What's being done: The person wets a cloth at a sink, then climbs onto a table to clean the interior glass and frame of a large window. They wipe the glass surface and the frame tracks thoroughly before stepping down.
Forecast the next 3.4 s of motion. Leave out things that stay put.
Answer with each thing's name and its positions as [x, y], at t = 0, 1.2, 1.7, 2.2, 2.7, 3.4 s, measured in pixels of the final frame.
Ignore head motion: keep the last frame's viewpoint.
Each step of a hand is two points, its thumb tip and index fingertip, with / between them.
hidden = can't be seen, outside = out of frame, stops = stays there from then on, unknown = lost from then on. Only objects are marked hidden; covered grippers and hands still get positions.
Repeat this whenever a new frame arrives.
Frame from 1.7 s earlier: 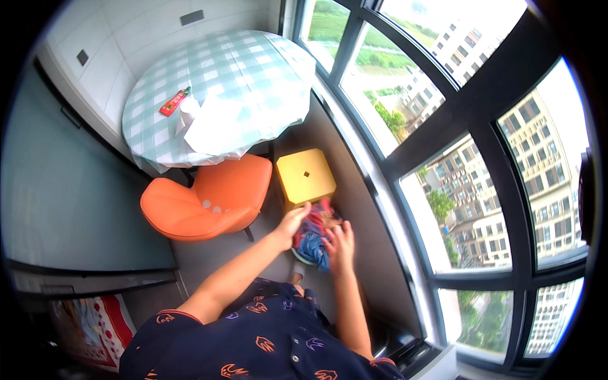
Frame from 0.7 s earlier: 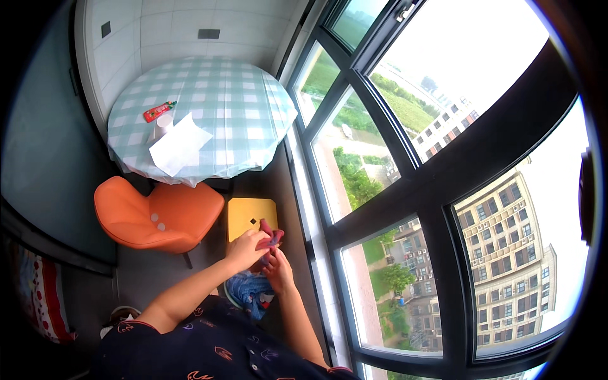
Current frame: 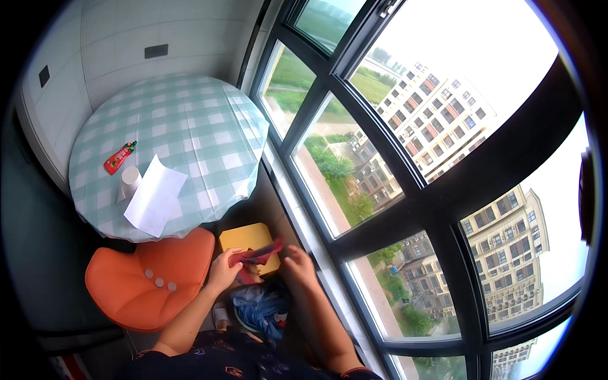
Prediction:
red and black plaid cloth: [255, 259] [210, 240] [214, 224] [305, 117] [328, 105] [317, 52]
dark-framed sliding window screen: [328, 22] [328, 22] [328, 22] [328, 22] [328, 22] outside
left hand: [242, 265]/[242, 251] [209, 240]/[209, 231] [213, 223]/[213, 215] [313, 103]/[310, 98] [339, 91]/[330, 90] [316, 40]/[308, 38]
right hand: [290, 258]/[291, 250] [389, 153]/[410, 153] [390, 152]/[411, 152] [386, 177]/[408, 164] [375, 182]/[399, 174] outside/[400, 3]

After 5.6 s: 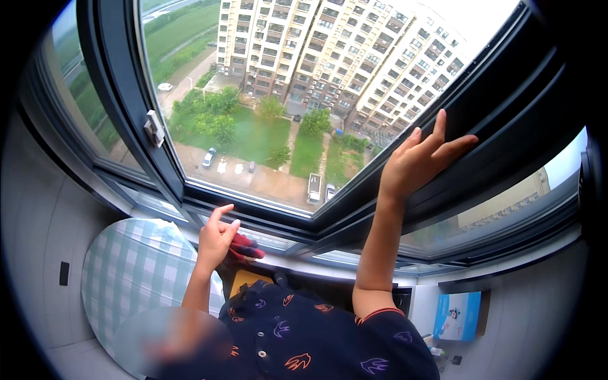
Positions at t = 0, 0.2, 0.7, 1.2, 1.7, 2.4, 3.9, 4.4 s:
red and black plaid cloth: [244, 248] [228, 253] [340, 246] [318, 234] [308, 248] hidden [228, 267] [206, 247]
dark-framed sliding window screen: [309, 90] [297, 95] [294, 103] [300, 101] [293, 99] [275, 68] [232, 104] [232, 104]
left hand: [238, 222]/[233, 209] [233, 226]/[234, 211] [361, 228]/[348, 190] [368, 223]/[349, 190] [319, 220]/[298, 189] [173, 217]/[152, 209] [225, 237]/[205, 217] [215, 257]/[200, 245]
right hand: [422, 129]/[440, 112] [392, 143]/[390, 128] [390, 175]/[396, 155] [387, 174]/[395, 155] [357, 170]/[353, 159] [134, 139]/[129, 136] [229, 261]/[216, 244] [211, 245]/[207, 234]

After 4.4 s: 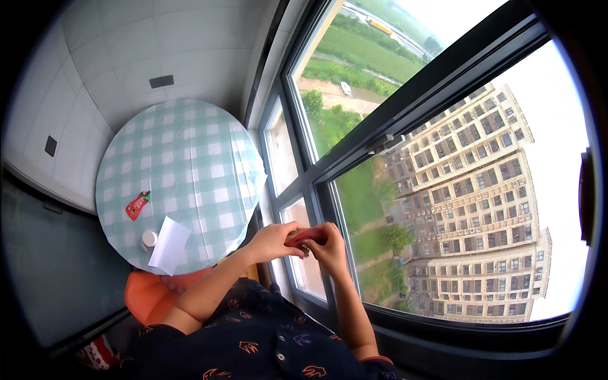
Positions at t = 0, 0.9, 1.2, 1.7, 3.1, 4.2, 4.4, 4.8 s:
red and black plaid cloth: [304, 238] [291, 162] [309, 176] [334, 112] [432, 51] [209, 87] [187, 184] [213, 215]
dark-framed sliding window screen: [456, 209] [456, 209] [494, 178] [516, 166] [547, 175] [432, 102] [424, 126] [469, 182]
left hand: [303, 252]/[303, 231] [297, 162]/[304, 159] [314, 172]/[321, 176] [344, 132]/[345, 131] [438, 68]/[451, 47] [220, 85]/[223, 91] [182, 171]/[186, 177] [202, 208]/[210, 212]
right hand: [307, 240]/[315, 232] [391, 115]/[413, 91] [417, 91]/[434, 70] [418, 95]/[422, 74] [402, 98]/[412, 77] [388, 36]/[394, 16] [384, 31]/[388, 16] [376, 69]/[378, 69]

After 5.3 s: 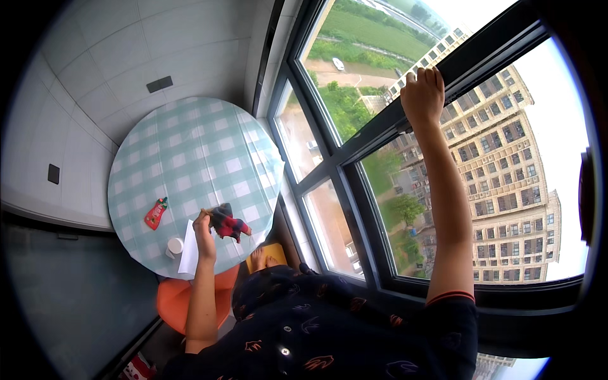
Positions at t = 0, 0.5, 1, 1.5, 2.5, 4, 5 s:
red and black plaid cloth: [226, 222] [218, 216] [234, 201] [252, 175] [239, 163] [189, 147] [250, 8]
dark-framed sliding window screen: [475, 180] [470, 184] [476, 177] [489, 154] [579, 154] stops
left hand: [206, 215]/[218, 213] [198, 213]/[207, 210] [220, 198]/[232, 196] [247, 164]/[255, 163] [238, 156]/[244, 156] [185, 138]/[191, 142] [262, 0]/[258, 6]
right hand: [411, 83]/[413, 80] [410, 83]/[413, 83] [408, 86]/[411, 84] [395, 87]/[400, 87] [310, 129]/[310, 116] [339, 175]/[335, 162] [287, 76]/[287, 78]

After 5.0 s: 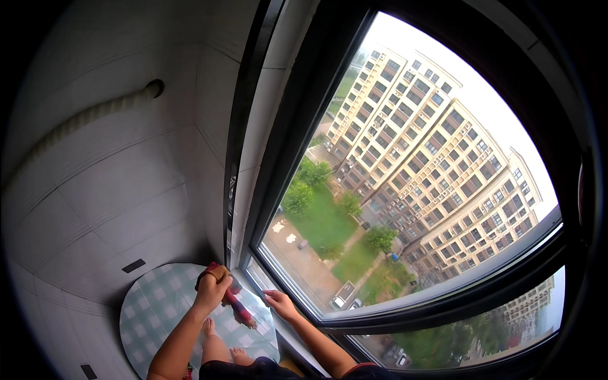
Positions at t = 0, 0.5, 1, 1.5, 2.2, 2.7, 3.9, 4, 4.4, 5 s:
red and black plaid cloth: [226, 293] [289, 268] [447, 291] [492, 263] [390, 96] [323, 206] [342, 86] [359, 65] [491, 155] [403, 73]
left hand: [230, 277]/[228, 280] [291, 287]/[288, 276] [272, 236]/[289, 206] [257, 209]/[263, 189] [292, 257]/[296, 245] [251, 228]/[255, 218] [240, 229]/[246, 218] [246, 233]/[252, 222] [253, 240]/[259, 233] [246, 231]/[252, 224]
right hand: [267, 299]/[266, 293] [299, 271]/[285, 260] [454, 271]/[465, 262] [483, 229]/[526, 235] [347, 59]/[362, 34] [322, 195]/[322, 184] [318, 65]/[319, 39] [336, 35]/[337, 8] [498, 139]/[520, 117] [362, 16]/outside

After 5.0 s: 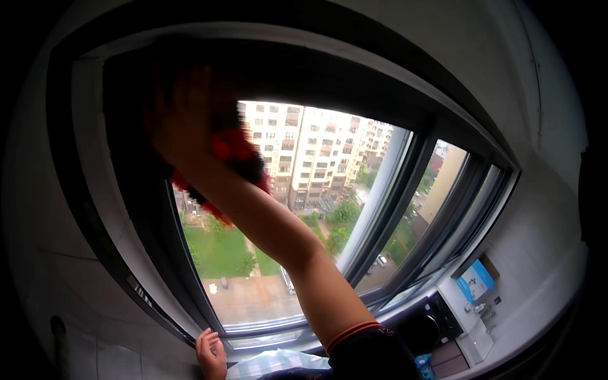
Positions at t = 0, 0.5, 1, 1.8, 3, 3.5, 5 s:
red and black plaid cloth: [214, 142] [390, 183] [246, 295] [234, 297] [311, 260] [333, 258] [350, 284]
left hand: [219, 342]/[215, 334] [211, 351]/[209, 344] [231, 353]/[231, 347] [229, 358]/[229, 352] [245, 360]/[246, 355] [260, 356]/[260, 352] [264, 352]/[266, 347]
right hand: [144, 109]/[164, 62] [379, 165]/[408, 147] [228, 296]/[221, 287] [225, 297]/[214, 290] [302, 265]/[288, 255] [332, 250]/[347, 235] [340, 281]/[356, 273]

